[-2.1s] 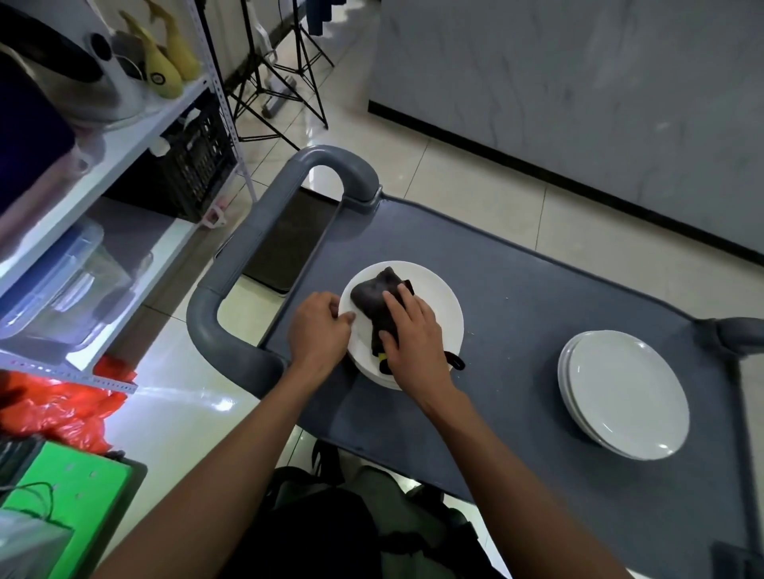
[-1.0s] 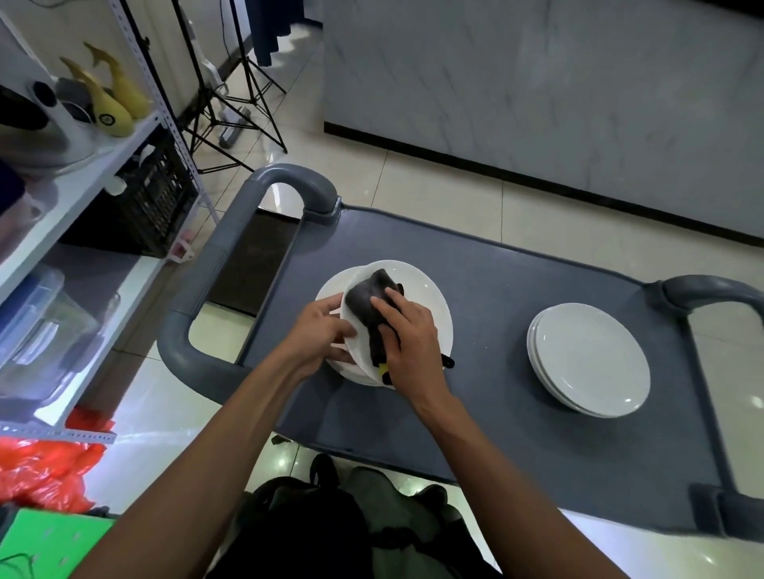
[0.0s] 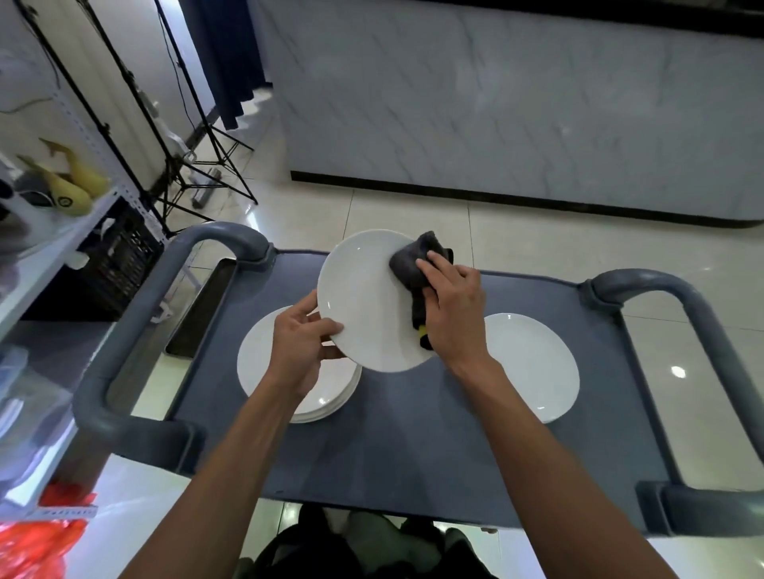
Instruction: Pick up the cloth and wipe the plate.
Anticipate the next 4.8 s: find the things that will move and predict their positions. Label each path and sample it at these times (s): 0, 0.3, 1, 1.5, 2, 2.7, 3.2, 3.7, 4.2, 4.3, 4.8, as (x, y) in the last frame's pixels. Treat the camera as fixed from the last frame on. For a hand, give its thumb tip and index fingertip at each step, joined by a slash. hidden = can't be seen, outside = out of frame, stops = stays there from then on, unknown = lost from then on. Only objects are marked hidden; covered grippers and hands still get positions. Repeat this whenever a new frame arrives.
dark gray cloth with yellow trim: (418, 271) (416, 296) (474, 310) (493, 265) (440, 300) (459, 276) (492, 284) (450, 339) (491, 319) (502, 306) (516, 269)
white round plate: (382, 301) (393, 281) (440, 283) (464, 322) (463, 315) (480, 337) (450, 317) (445, 305) (448, 315) (453, 317) (484, 342)
left hand: (339, 331)/(343, 289) (356, 316)/(358, 279) (403, 323)/(402, 285) (425, 348)/(427, 305) (424, 347)/(431, 303) (439, 356)/(439, 309) (415, 349)/(410, 301) (410, 340)/(407, 294) (409, 348)/(409, 302) (411, 349)/(414, 302) (439, 358)/(449, 305)
right hand: (432, 285)/(424, 259) (431, 314)/(419, 286) (489, 336)/(477, 306) (509, 285)/(495, 258) (456, 330)/(440, 301) (470, 303)/(456, 275) (506, 309)/(489, 281) (466, 369)/(449, 336) (502, 346)/(495, 313) (510, 329)/(507, 299) (525, 288)/(525, 252)

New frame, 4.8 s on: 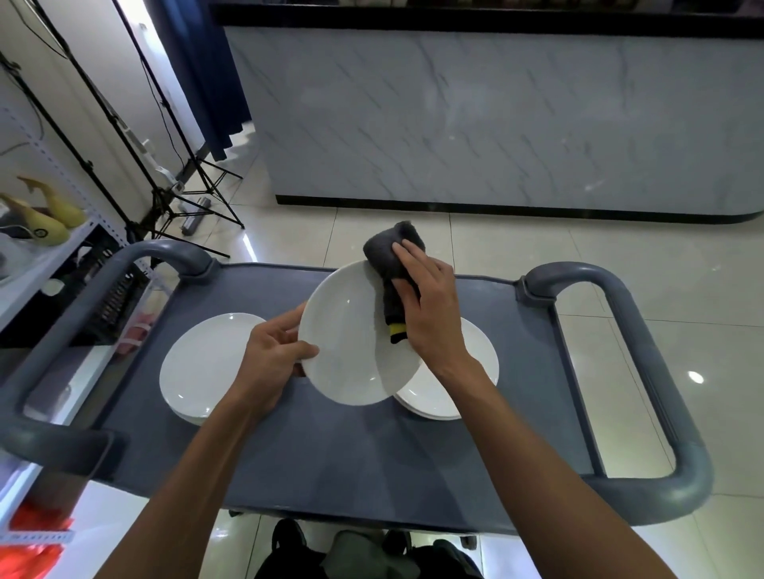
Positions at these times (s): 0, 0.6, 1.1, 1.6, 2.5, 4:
dark gray cloth with yellow trim: (393, 261) (401, 285) (406, 285) (415, 289) (400, 323) (349, 275)
white round plate: (361, 333) (351, 323) (360, 318) (358, 307) (341, 308) (351, 339)
left hand: (315, 350)/(324, 298) (313, 331)/(338, 283) (323, 327)/(338, 297) (292, 318)/(322, 343) (305, 327)/(313, 317) (331, 348)/(338, 325)
right hand: (403, 279)/(400, 244) (399, 290)/(395, 245) (413, 288)/(406, 257) (424, 288)/(421, 265) (415, 333)/(406, 303) (354, 282)/(344, 252)

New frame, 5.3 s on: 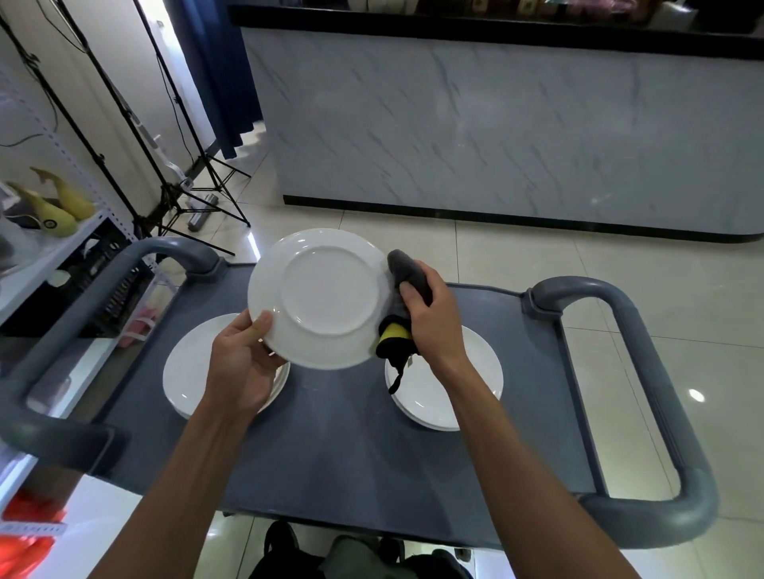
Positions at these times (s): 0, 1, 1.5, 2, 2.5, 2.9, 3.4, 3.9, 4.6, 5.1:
dark gray cloth with yellow trim: (403, 303) (349, 320) (399, 287) (345, 287) (397, 297) (453, 317) (508, 339) (523, 355) (485, 381) (466, 373)
white round plate: (323, 297) (334, 285) (354, 302) (368, 324) (372, 338) (397, 325) (458, 330) (451, 352) (438, 369) (440, 371)
left hand: (271, 315)/(281, 299) (296, 303)/(302, 288) (319, 313)/(325, 299) (338, 321)/(348, 307) (342, 332)/(350, 319) (366, 323)/(377, 310) (430, 338)/(436, 340) (432, 380)/(447, 382) (418, 423)/(432, 409) (416, 413)/(418, 400)
right hand: (406, 287)/(405, 262) (354, 349)/(345, 311) (404, 300)/(401, 269) (350, 313)/(338, 278) (403, 301)/(400, 270) (465, 320)/(460, 290) (522, 341)/(521, 313) (532, 362)/(535, 334) (490, 392)/(489, 364) (472, 389)/(469, 360)

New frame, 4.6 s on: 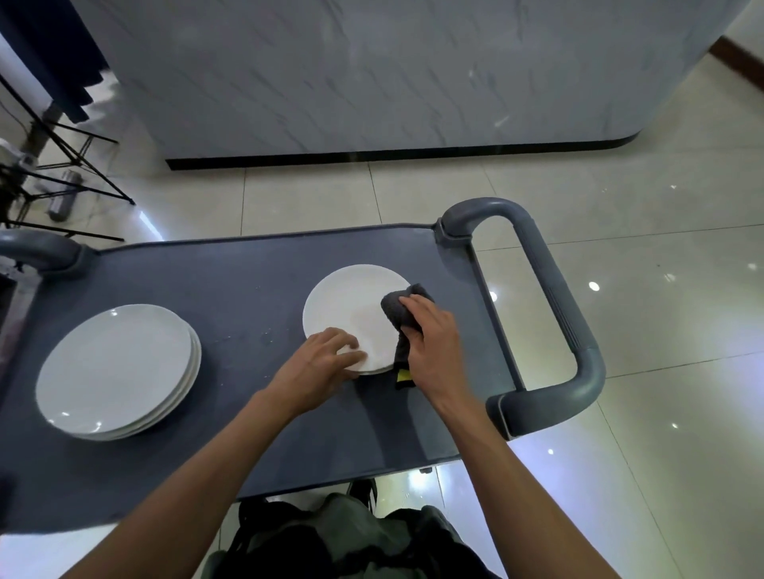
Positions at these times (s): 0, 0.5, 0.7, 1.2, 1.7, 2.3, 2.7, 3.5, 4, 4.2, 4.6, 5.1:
dark gray cloth with yellow trim: (403, 318) (384, 315) (352, 309) (198, 314) (58, 348) (65, 363) (67, 363) (54, 349) (31, 288) (66, 249) (161, 214) (228, 240)
white round plate: (115, 368) (115, 368) (115, 368) (115, 368) (115, 368) (115, 368) (113, 368) (95, 359) (116, 319) (129, 307) (163, 284) (198, 262)
left hand: (348, 373)/(359, 357) (344, 365)/(344, 352) (310, 353)/(312, 339) (152, 361)/(156, 348) (26, 397)/(25, 386) (56, 396)/(40, 392) (61, 396)/(46, 392) (37, 390)/(45, 354) (52, 351)/(60, 312) (65, 338)/(70, 297) (108, 319)/(107, 279) (157, 305)/(155, 270)
right hand: (410, 327)/(404, 300) (392, 329)/(385, 301) (358, 324)/(348, 295) (207, 322)/(191, 296) (71, 354)/(45, 335) (85, 385)/(64, 359) (84, 382)/(71, 353) (74, 366)/(55, 344) (51, 315)/(27, 284) (92, 273)/(62, 243) (180, 235)/(158, 206) (250, 265)/(223, 232)

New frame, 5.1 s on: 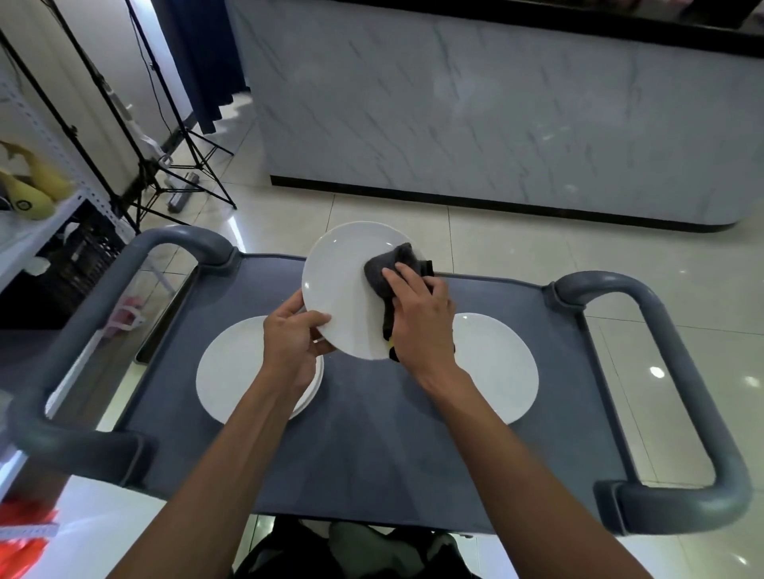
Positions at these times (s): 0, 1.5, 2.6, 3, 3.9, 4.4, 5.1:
dark gray cloth with yellow trim: (393, 275) (427, 336) (456, 261) (453, 288) (400, 254) (409, 254) (445, 276)
white round plate: (365, 290) (411, 295) (428, 325) (403, 304) (380, 296) (370, 303) (393, 303)
left hand: (327, 322)/(331, 290) (381, 335)/(374, 299) (387, 357)/(394, 313) (367, 340)/(370, 302) (335, 315)/(344, 276) (324, 316)/(333, 277) (350, 314)/(369, 273)
right hand: (407, 301)/(390, 267) (440, 371)/(421, 333) (468, 284)/(453, 254) (466, 317)/(450, 283) (407, 269)/(404, 238) (413, 261)/(417, 222) (440, 275)/(459, 233)

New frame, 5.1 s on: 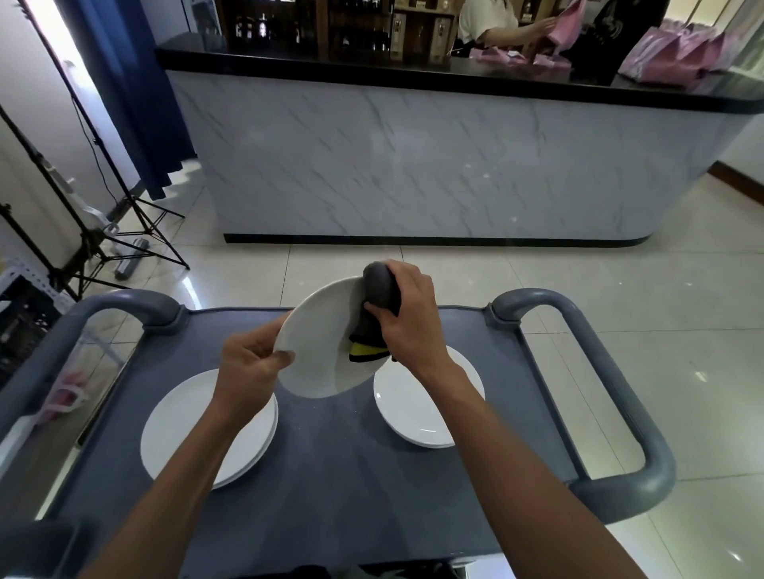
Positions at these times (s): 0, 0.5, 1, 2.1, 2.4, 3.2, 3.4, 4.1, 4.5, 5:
dark gray cloth with yellow trim: (376, 306) (393, 328) (416, 332) (382, 360) (376, 353) (328, 336) (329, 335) (335, 337) (344, 324) (377, 307)
white round plate: (333, 337) (349, 346) (370, 345) (321, 334) (320, 334) (317, 334) (318, 335) (321, 340) (329, 328) (359, 312)
left hand: (291, 353)/(302, 310) (311, 363)/(326, 333) (287, 388)/(297, 381) (344, 379)/(332, 349) (343, 364)/(333, 352) (292, 344)/(290, 327) (290, 339)/(277, 319) (294, 337)/(287, 328) (299, 324)/(303, 311) (330, 314)/(332, 296)
right hand: (372, 306)/(383, 267) (402, 318)/(402, 302) (424, 318)/(423, 308) (370, 343)/(343, 315) (363, 338)/(345, 322) (325, 322)/(332, 302) (327, 323)/(338, 305) (332, 322)/(346, 307) (339, 310)/(352, 290) (380, 294)/(392, 267)

